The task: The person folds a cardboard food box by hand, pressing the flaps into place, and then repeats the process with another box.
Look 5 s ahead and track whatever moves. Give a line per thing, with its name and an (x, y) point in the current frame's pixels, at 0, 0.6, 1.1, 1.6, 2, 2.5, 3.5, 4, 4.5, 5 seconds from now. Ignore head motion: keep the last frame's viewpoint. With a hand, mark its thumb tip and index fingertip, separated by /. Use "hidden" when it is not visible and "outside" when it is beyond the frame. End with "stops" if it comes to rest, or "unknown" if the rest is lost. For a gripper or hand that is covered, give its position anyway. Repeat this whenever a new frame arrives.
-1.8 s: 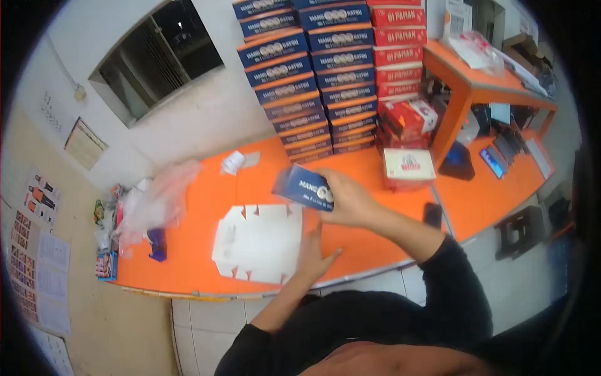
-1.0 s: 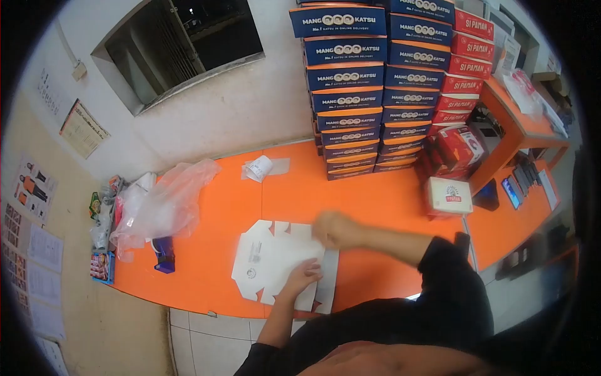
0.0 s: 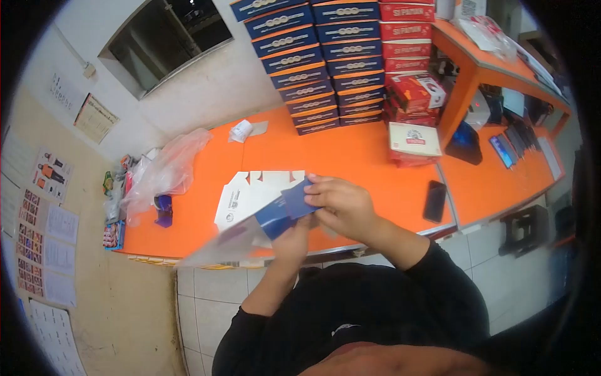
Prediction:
blue and orange cardboard food box: (258, 226) (301, 224) (322, 255) (331, 247) (328, 189) (344, 264) (326, 244) (319, 195) (355, 224) (352, 213)
left hand: (307, 210)/(291, 195) (347, 215)/(335, 191) (366, 221)/(362, 212) (357, 218)/(350, 197) (355, 245)/(354, 212) (334, 230)/(334, 205) (343, 219)/(345, 201) (336, 214)/(333, 212) (344, 265)/(350, 252) (340, 237)/(345, 222)
right hand: (316, 208)/(311, 200) (370, 223)/(372, 213) (362, 224)/(360, 214) (361, 221)/(354, 205) (421, 189)/(401, 150) (374, 252)/(379, 234) (347, 212)/(345, 208) (357, 229)/(353, 223) (368, 248)/(358, 229) (368, 233)/(357, 217)

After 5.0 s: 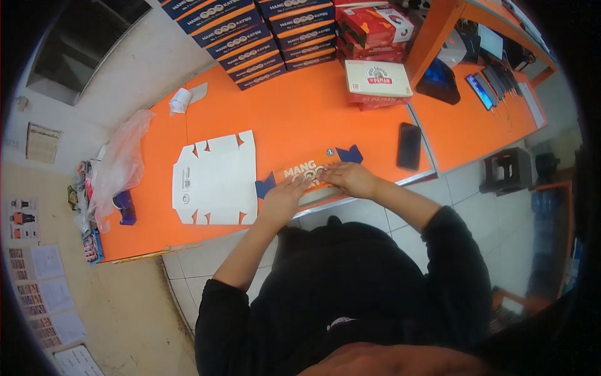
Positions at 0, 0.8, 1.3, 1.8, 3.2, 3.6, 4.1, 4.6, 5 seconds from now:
blue and orange cardboard food box: (308, 179) (306, 184) (297, 195) (271, 200) (304, 185) (301, 185) (196, 61) outside outside
blue and orange cardboard food box: (216, 180) (216, 180) (216, 180) (216, 180) (216, 180) (216, 180) (216, 180) (201, 182) (150, 171)
left hand: (302, 204)/(305, 184) (315, 218)/(285, 164) (313, 231)/(279, 167) (224, 226)/(224, 160) (291, 207)/(297, 187) (294, 215)/(302, 195) (246, 181)/(230, 169) (230, 178)/(231, 172) (167, 174)/(167, 171)
right hand: (334, 194)/(318, 177) (348, 183)/(319, 173) (319, 221)/(295, 176) (307, 248)/(273, 207) (334, 199)/(315, 189) (333, 206)/(313, 185) (208, 91)/(168, 44) unknown

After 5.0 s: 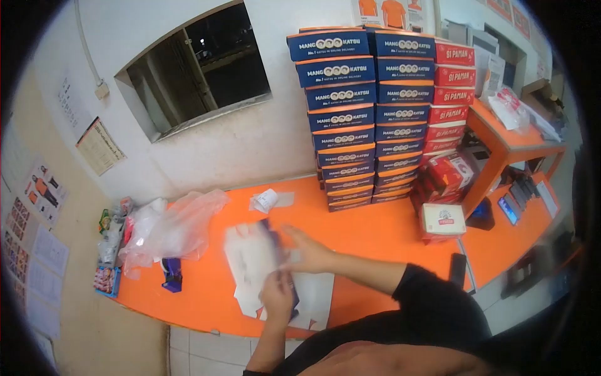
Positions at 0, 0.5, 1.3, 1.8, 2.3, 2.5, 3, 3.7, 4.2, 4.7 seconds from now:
blue and orange cardboard food box: (258, 266) (358, 300) (411, 300) (404, 333) (408, 301) (418, 305) (442, 313) (413, 339) (384, 342) (386, 319)
left hand: (284, 277)/(282, 274) (348, 297)/(340, 273) (436, 291)/(432, 277) (436, 304)/(428, 293) (433, 295)/(420, 281) (415, 339)/(439, 304) (413, 338)/(436, 309) (430, 342)/(427, 325) (413, 320)/(406, 314) (408, 304)/(400, 305)
right hand: (286, 256)/(281, 230) (432, 299)/(438, 288) (448, 312)/(456, 297) (436, 299)/(438, 296) (430, 311)/(433, 304) (460, 261)/(450, 248) (451, 350)/(453, 351) (435, 330)/(437, 323) (416, 330)/(413, 324) (415, 307)/(413, 300)

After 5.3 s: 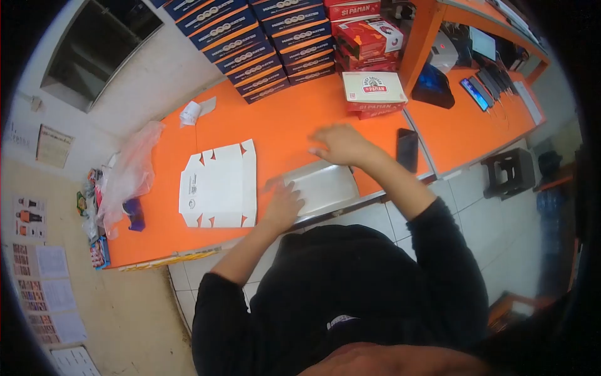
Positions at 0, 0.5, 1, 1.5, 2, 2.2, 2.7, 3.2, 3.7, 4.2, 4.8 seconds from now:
blue and orange cardboard food box: (315, 186) (316, 184) (314, 184) (313, 189) (294, 186) (291, 198) (262, 176) (275, 167) (276, 176) (266, 175) (265, 176)
left hand: (295, 213)/(301, 205) (313, 205)/(310, 175) (300, 202)/(307, 184) (325, 212)/(302, 168) (315, 218)/(287, 167) (299, 227)/(273, 172) (289, 222)/(274, 173) (238, 186)/(289, 168) (241, 186)/(289, 164) (242, 189)/(289, 170) (284, 204)/(298, 179)
right hand: (313, 152)/(309, 141) (340, 201)/(325, 178) (346, 197)/(329, 184) (324, 176)/(318, 160) (326, 192)/(300, 187) (316, 210)/(288, 188) (301, 216)/(282, 163) (313, 189)/(303, 129) (306, 193)/(293, 141) (310, 190)/(284, 166) (300, 203)/(278, 164)

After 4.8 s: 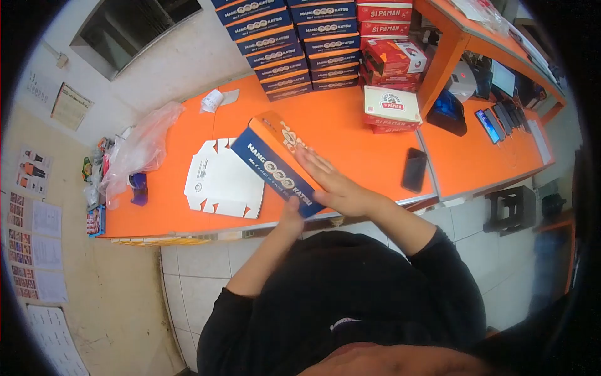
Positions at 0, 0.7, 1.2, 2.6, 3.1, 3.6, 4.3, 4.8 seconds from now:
blue and orange cardboard food box: (280, 164) (312, 179) (308, 162) (338, 94) stops
blue and orange cardboard food box: (224, 180) (224, 180) (224, 180) (239, 160) (241, 177) (240, 168) (278, 156) (280, 114)
left hand: (293, 194)/(309, 175) (296, 194)/(307, 180) (294, 192)/(297, 170) (209, 153)/(236, 135) (317, 176)/(305, 148) (342, 180)/(346, 161) (293, 214)/(305, 165) (283, 170)/(301, 150)
right hand: (309, 193)/(295, 155) (334, 200)/(323, 186) (326, 179)/(316, 162) (287, 156)/(264, 159) (353, 200)/(353, 189) (319, 190)/(329, 168) (322, 125)/(317, 109) (279, 167)/(278, 134)

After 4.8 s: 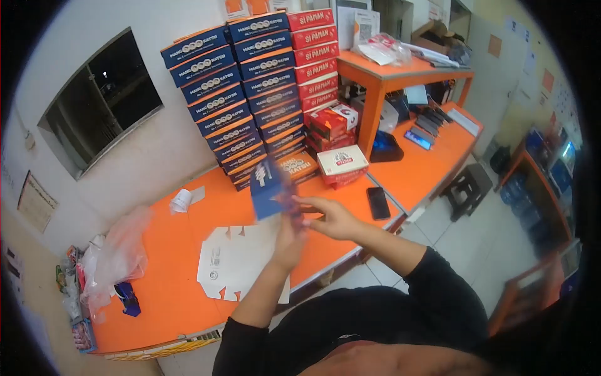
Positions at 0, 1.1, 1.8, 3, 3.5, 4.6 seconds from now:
blue and orange cardboard food box: (274, 193) (328, 210) (334, 231) (351, 234) (340, 232) (345, 222)
left hand: (308, 226)/(309, 211) (332, 194)/(324, 187) (342, 215)/(332, 206) (352, 249)/(347, 232) (345, 259)/(335, 230) (342, 227)/(319, 214)
right hand: (305, 225)/(293, 203) (359, 190)/(361, 184) (345, 209)/(342, 207) (366, 247)/(347, 235) (366, 247)/(347, 231) (356, 212)/(353, 208)

